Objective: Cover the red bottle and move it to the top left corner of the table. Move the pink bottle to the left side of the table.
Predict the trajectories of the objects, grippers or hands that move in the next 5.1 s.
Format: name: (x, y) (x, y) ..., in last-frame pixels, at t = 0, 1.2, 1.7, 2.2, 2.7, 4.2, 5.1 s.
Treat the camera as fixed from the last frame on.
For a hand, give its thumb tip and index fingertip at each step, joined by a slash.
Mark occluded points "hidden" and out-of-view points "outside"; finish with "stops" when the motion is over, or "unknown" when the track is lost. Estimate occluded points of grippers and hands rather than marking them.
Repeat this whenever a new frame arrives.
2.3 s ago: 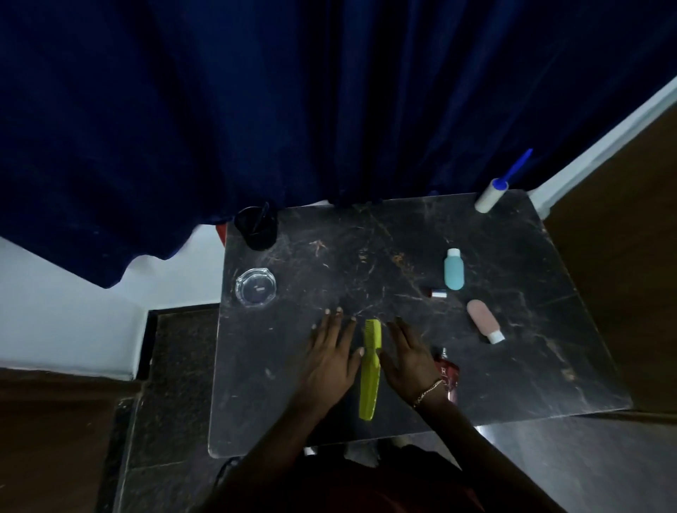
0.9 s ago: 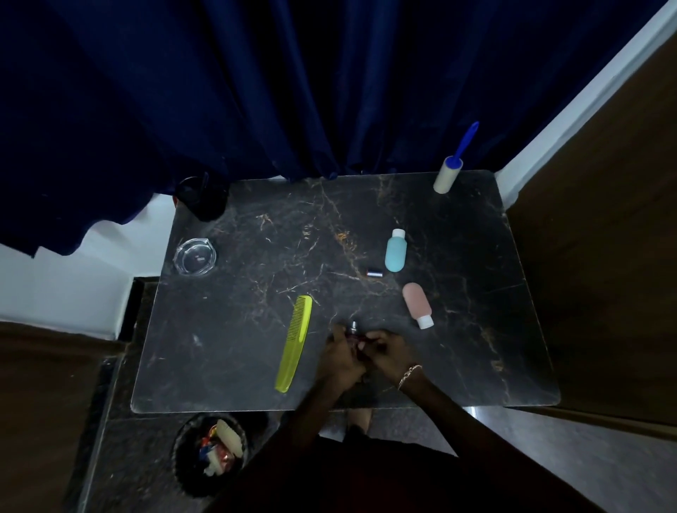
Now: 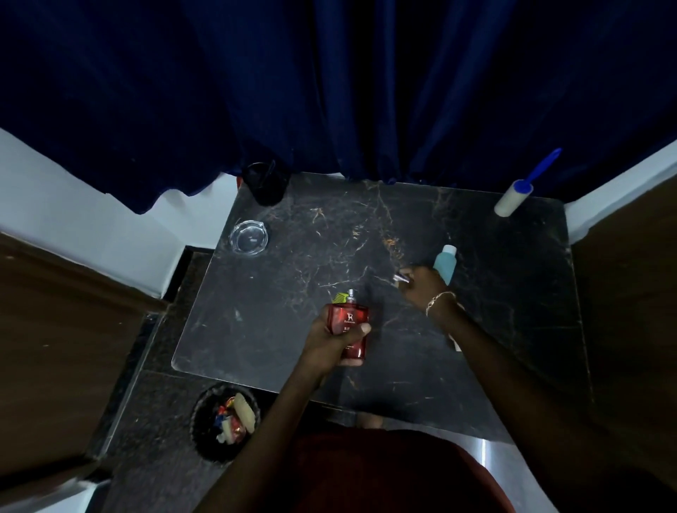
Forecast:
red perfume bottle: (348, 329) (338, 314) (327, 280) (321, 222) (308, 188) stops
small silver bottle cap: (401, 278) (353, 274) (337, 250) (333, 202) (310, 174) (303, 173) (303, 173)
left hand: (370, 328)/(354, 312) (356, 302)/(347, 293) (325, 262)/(330, 265) (315, 225)/(314, 219) (304, 210)/(303, 191) (310, 249)/(309, 220) (444, 324)/(435, 312)
right hand: (403, 280)/(404, 280) (355, 292)/(352, 268) (326, 284)/(332, 273) (321, 228)/(331, 218) (310, 189)/(312, 180) (328, 249)/(342, 218) (475, 334)/(476, 322)

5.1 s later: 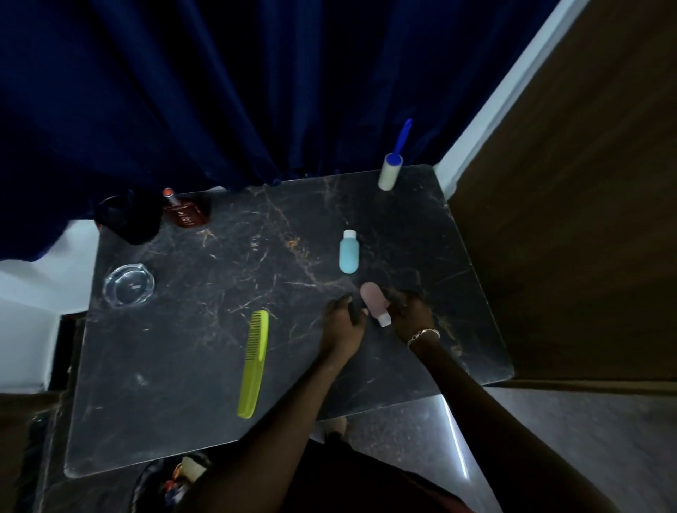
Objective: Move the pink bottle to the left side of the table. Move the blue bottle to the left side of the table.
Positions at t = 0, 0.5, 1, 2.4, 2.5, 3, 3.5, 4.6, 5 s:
pink bottle with white cap: (374, 303) (375, 304) (333, 301) (188, 258) stops
left hand: (363, 308)/(353, 299) (376, 306)/(376, 308) (327, 309)/(325, 302) (186, 284)/(180, 265) (185, 286)/(180, 266) (184, 282)/(171, 271) (223, 305)/(213, 280) (351, 263)/(344, 257) (337, 265)/(333, 261)
right hand: (392, 307)/(391, 295) (381, 309)/(385, 307) (330, 316)/(338, 305) (187, 264)/(196, 240) (189, 265)/(196, 251) (193, 269)/(201, 248) (236, 297)/(254, 268) (354, 260)/(358, 258) (345, 266)/(351, 260)

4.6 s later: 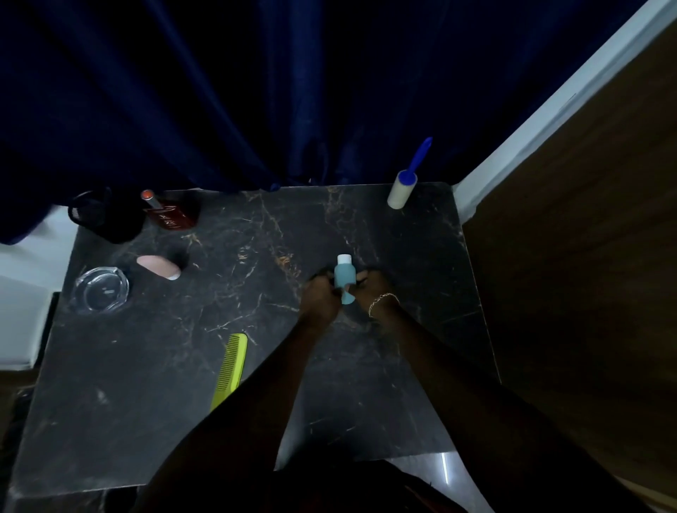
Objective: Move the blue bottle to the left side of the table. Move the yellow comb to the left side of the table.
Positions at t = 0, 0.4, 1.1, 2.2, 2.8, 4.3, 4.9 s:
light blue bottle with white cap: (345, 278) (333, 286) (206, 316) (154, 309) (152, 310) stops
yellow comb: (227, 379) (227, 379) (227, 379) (227, 379) (227, 379) (220, 396) (229, 374)
left hand: (343, 292)/(337, 283) (325, 297)/(323, 290) (189, 327)/(192, 305) (141, 343)/(137, 303) (146, 348)/(143, 306) (208, 377)/(208, 372) (225, 378)/(226, 352)
right hand: (347, 289)/(352, 285) (336, 297)/(344, 288) (208, 302)/(206, 312) (163, 320)/(159, 302) (156, 319)/(158, 298) (232, 371)/(238, 357) (218, 347)/(224, 357)

